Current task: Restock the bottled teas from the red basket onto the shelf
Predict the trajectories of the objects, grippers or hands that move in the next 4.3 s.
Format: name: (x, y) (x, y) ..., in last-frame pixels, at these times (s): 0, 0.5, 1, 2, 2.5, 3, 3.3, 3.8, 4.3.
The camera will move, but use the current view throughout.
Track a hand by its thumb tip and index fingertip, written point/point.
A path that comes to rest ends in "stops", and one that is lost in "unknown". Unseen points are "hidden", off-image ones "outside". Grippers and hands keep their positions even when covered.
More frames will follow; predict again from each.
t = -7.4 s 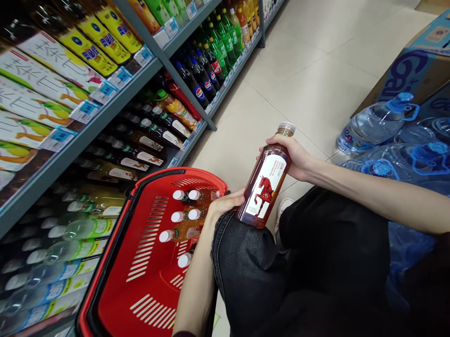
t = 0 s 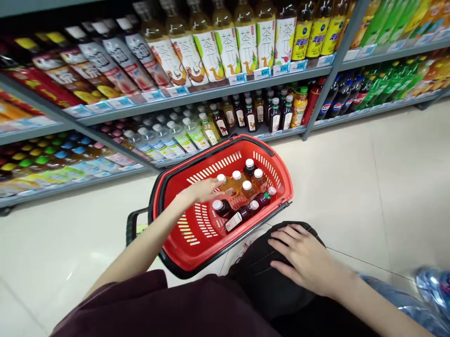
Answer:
dark tea bottle with camel label: (224, 209) (223, 209) (223, 209) (223, 210) (228, 211) (237, 212) (248, 213) (297, 248) (310, 220)
left hand: (223, 193)/(225, 186) (237, 207)/(235, 202) (229, 209)/(227, 203) (229, 209)/(226, 203) unknown
right hand: (270, 261)/(266, 245) (274, 256)/(270, 243) (278, 263)/(272, 244) (276, 266)/(275, 242) (272, 263)/(271, 238) (269, 262)/(265, 232) (266, 255)/(277, 201) (278, 266)/(286, 212) (335, 210)/(297, 201)

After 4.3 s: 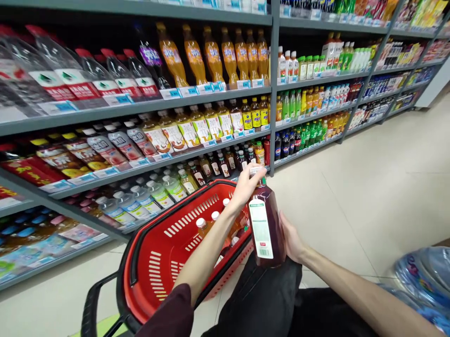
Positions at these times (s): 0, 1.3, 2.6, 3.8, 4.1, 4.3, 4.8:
dark tea bottle with camel label: (265, 223) (270, 215) (275, 210) stops
left hand: (266, 170)/(263, 171) (267, 183)/(276, 173) (271, 208)/(282, 210) stops
right hand: (279, 211)/(260, 216) (288, 203)/(276, 214) (268, 221)/(269, 216) stops

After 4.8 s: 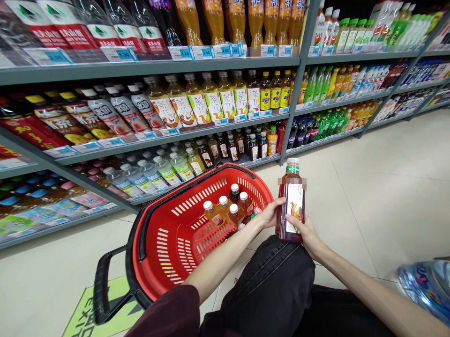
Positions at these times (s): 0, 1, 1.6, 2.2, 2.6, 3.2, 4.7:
left hand: (287, 199)/(298, 202) (281, 202)/(299, 204) (282, 202)/(299, 204) (282, 202)/(299, 204) (281, 202)/(299, 203) (281, 202)/(299, 206) (292, 207)/(296, 189)

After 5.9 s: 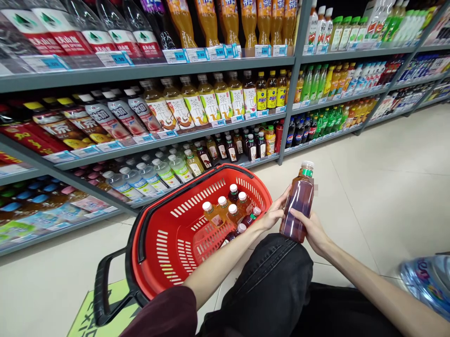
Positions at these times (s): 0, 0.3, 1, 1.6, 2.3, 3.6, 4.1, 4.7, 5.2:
dark tea bottle with camel label: (298, 205) (298, 205) (298, 204) (298, 204) (310, 212) (306, 207) (314, 207) (317, 209) (317, 210)
left hand: (284, 218)/(293, 185) (284, 217)/(292, 185) (287, 217)/(293, 186) (289, 213)/(291, 185) (287, 202)/(289, 193) (286, 198)/(307, 203) (288, 200)/(280, 221) (285, 200)/(295, 212) (293, 199)/(300, 204)
right hand: (291, 209)/(291, 207) (291, 209)/(291, 207) (291, 209)/(291, 206) (289, 208)/(292, 202) (313, 197)/(305, 198) (318, 199)/(313, 186) (337, 192)/(317, 188) (332, 200)/(317, 184) (325, 201)/(315, 187)

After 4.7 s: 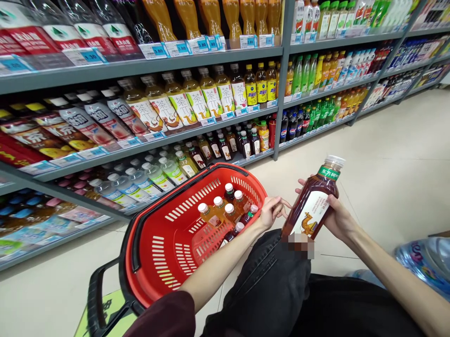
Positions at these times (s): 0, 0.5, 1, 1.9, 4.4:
dark tea bottle with camel label: (311, 204) (312, 205) (319, 212) (240, 170) (213, 152)
left hand: (280, 196)/(291, 208) (288, 196)/(295, 199) (358, 207)/(370, 177) (237, 170)/(224, 151) (217, 153)/(215, 145)
right hand: (326, 195)/(311, 178) (319, 195)/(310, 182) (311, 217)/(311, 186) (287, 246)/(279, 220) unknown

